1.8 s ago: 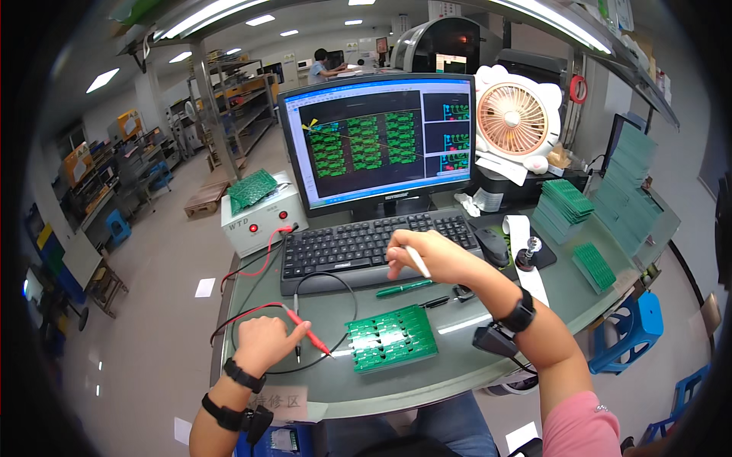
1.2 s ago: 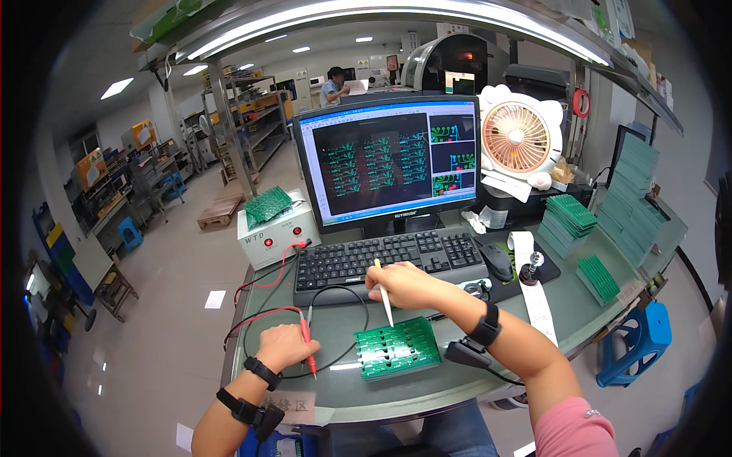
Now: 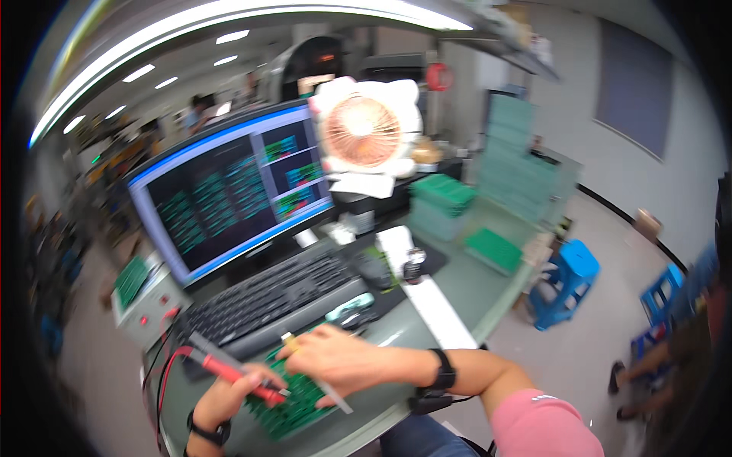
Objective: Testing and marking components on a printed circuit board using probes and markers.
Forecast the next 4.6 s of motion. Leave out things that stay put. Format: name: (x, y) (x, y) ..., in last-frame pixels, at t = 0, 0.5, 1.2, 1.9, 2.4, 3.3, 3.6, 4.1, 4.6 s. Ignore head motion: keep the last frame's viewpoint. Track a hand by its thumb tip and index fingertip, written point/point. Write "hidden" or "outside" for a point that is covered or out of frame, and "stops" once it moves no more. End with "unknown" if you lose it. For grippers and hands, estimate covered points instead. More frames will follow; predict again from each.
red test probe: (240, 378) (238, 382) (235, 387) (257, 400) (260, 402) (247, 385) (250, 388) stops
gray test probe: (229, 360) hidden hidden (330, 312) (329, 326) (337, 326) (336, 331) stops
white pen-shaped craft knife: (319, 376) (257, 340) (259, 335) (349, 316) (338, 334) (346, 332) (345, 335) stops
left hand: (255, 374)/(278, 388) (248, 373)/(256, 379) (259, 381)/(265, 395) (280, 397)/(279, 403) (281, 394)/(283, 402) (269, 382)/(273, 377) (271, 382)/(263, 379) stops
right hand: (327, 404)/(297, 370) (252, 369)/(256, 353) (244, 337)/(253, 335) (309, 322)/(324, 320) (305, 349)/(319, 332) (311, 342)/(327, 333) (310, 347)/(325, 337) stops

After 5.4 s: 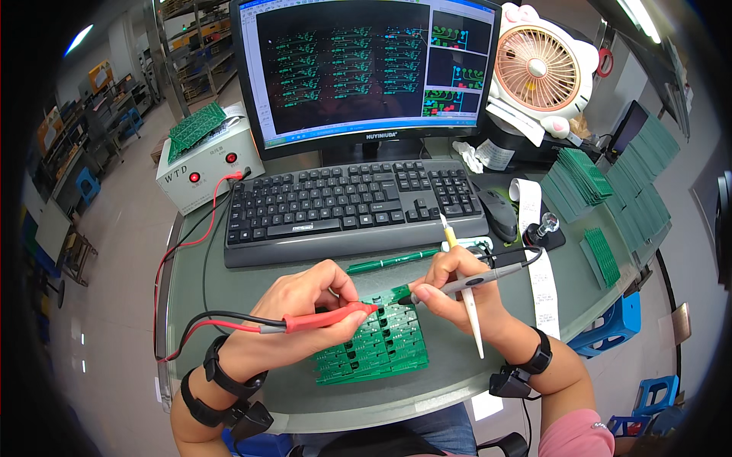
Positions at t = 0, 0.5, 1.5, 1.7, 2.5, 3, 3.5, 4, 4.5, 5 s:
red test probe: (325, 319) (316, 295) (204, 283) (206, 282) (240, 320) (283, 353) stops
gray test probe: (465, 282) (341, 231) (205, 258) (208, 254) (244, 307) (279, 337) stops
white pen-shaped craft knife: (465, 290) (373, 265) (324, 284) (370, 284) (428, 317) (417, 320) (408, 320) (407, 320) (407, 311) (411, 364)
green circuit board: (371, 337) (371, 337) (281, 272) (319, 248) (392, 355) (393, 357) (394, 359) (395, 360) (393, 363) (389, 361)
left hand: (363, 318)/(344, 302) (357, 295)/(362, 273) (203, 249)/(219, 261) (206, 244)/(220, 258) (262, 316)/(312, 350) (310, 368)/(341, 386) (310, 370)/(338, 391) unknown
right hand: (412, 292)/(434, 285) (325, 263)/(341, 250) (270, 316)/(261, 240) (322, 327)/(299, 233) (381, 322)/(362, 316) (359, 344)/(355, 329) (357, 343)/(371, 330) (356, 344)/(368, 333) (356, 340)/(362, 334) (358, 363)/(359, 350)

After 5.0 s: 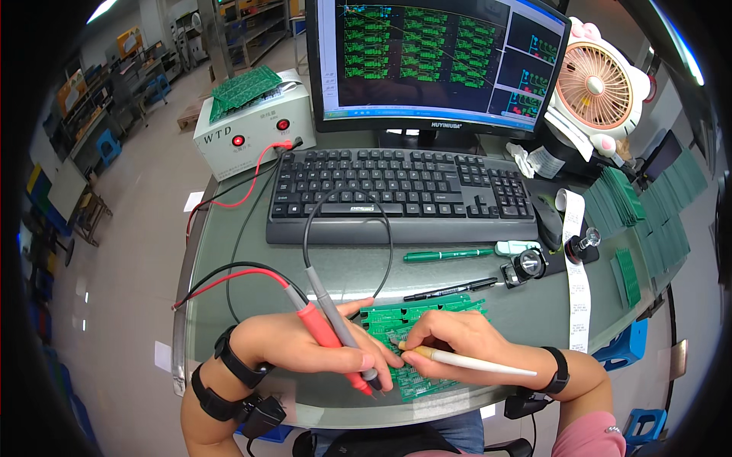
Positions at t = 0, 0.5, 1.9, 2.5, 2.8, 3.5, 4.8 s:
red test probe: (333, 345) (284, 263) hidden (291, 288) stops
gray test probe: (342, 328) (280, 240) (308, 240) (308, 261) stops
white pen-shaped craft knife: (467, 362) (425, 375) (579, 359) (605, 332) (600, 331) (610, 278) (590, 206)
green circuit board: (440, 358) (414, 348) (634, 278) stops
long white paper strip: (578, 288) (578, 288) (578, 288) (574, 307) (573, 306) (577, 305) (592, 289)
black weight with a shiny knob: (581, 244) (581, 244) (581, 244) (581, 244) (581, 244) (583, 267) (570, 200)
left hand: (369, 365)/(389, 386) (300, 240)/(326, 276) (411, 325)/(371, 326) (559, 377)/(565, 343) (555, 380)/(563, 344) (555, 380)/(565, 344) (558, 406)/(577, 366)
right hand: (411, 358)/(414, 344) (417, 393)/(396, 346) (566, 345)/(573, 327) (582, 327)/(583, 318) (578, 326)/(582, 322) (596, 268)/(604, 243) (578, 199)/(585, 188)

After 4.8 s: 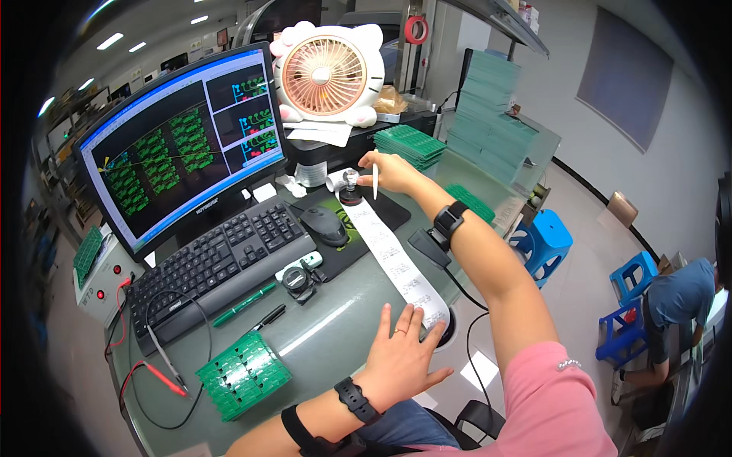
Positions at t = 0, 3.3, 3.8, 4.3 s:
white pen-shaped craft knife: (375, 179) (254, 312) stops
left hand: (447, 369)/(440, 324) outside (495, 422)/(504, 377) (404, 411)/(394, 409)
right hand: (357, 182)/(364, 167) (164, 142)/(142, 187) (255, 26)/(232, 56) outside

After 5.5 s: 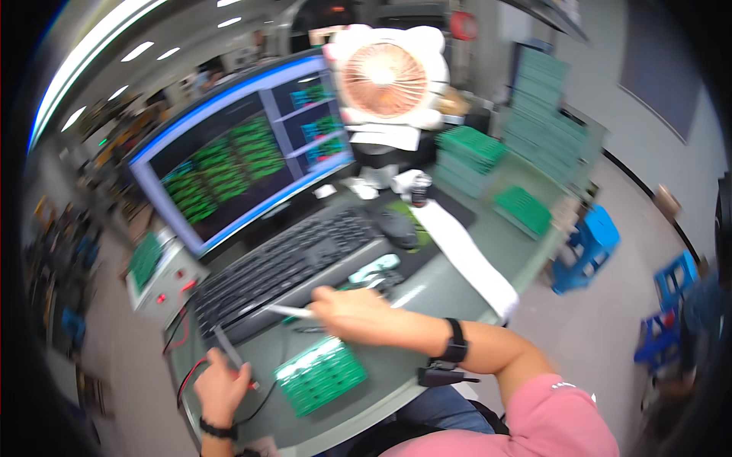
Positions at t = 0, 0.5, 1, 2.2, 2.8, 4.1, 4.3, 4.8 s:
red test probe: (231, 375) (193, 388) (176, 381) (201, 349) (215, 352) (253, 341) (257, 341) (234, 330)
gray test probe: (230, 351) (198, 380) (181, 366) (194, 342) (205, 345) (241, 335) (246, 333) (221, 323)
white pen-shaped craft knife: (295, 311) (308, 325) (332, 343) (369, 212) (382, 236) (344, 340) (340, 359) (314, 387)
left hand: (244, 368)/(218, 360) (213, 395)/(196, 380) (161, 367)/(167, 357) (195, 337)/(207, 326) (225, 346)/(225, 333) (248, 327)/(263, 321) (254, 328)/(268, 321) (226, 314)/(246, 318)
right hand: (329, 324)/(326, 315) (298, 333)/(312, 318) (305, 335)/(295, 318) (356, 204)/(361, 203) (367, 220)/(374, 218) (337, 361)/(316, 332) (342, 390)/(315, 352) (330, 407)/(289, 378)

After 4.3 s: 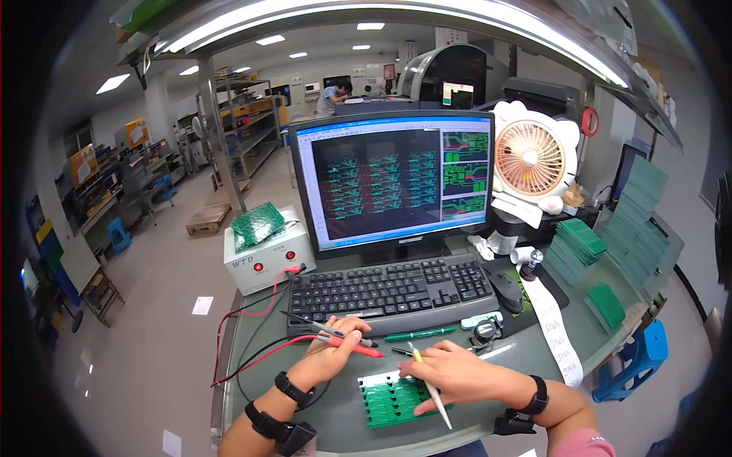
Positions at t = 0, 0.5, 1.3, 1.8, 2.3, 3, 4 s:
red test probe: (350, 346) (331, 327) (310, 341) (304, 353) (303, 363) (315, 374) (315, 376)
gray test probe: (343, 335) (322, 316) (313, 329) (386, 342) (407, 357) (404, 364) (402, 366)
white pen-shaped craft knife: (430, 386) (389, 405) (454, 381) (419, 326) (426, 376) (413, 382) (411, 383)
green circuit board: (403, 396) (401, 399) (392, 401) stops
left hand: (355, 333)/(367, 332) (332, 310)/(348, 321) (321, 316)/(328, 342) (331, 349)/(330, 353) (330, 373)/(314, 360) (343, 382)/(324, 369) (346, 385)/(325, 372)
right hand: (418, 415)/(407, 373) (393, 428)/(368, 390) (432, 412)/(429, 384) (380, 328)/(382, 336) (381, 370)/(391, 369) (376, 378)/(388, 375) (376, 381)/(387, 376)

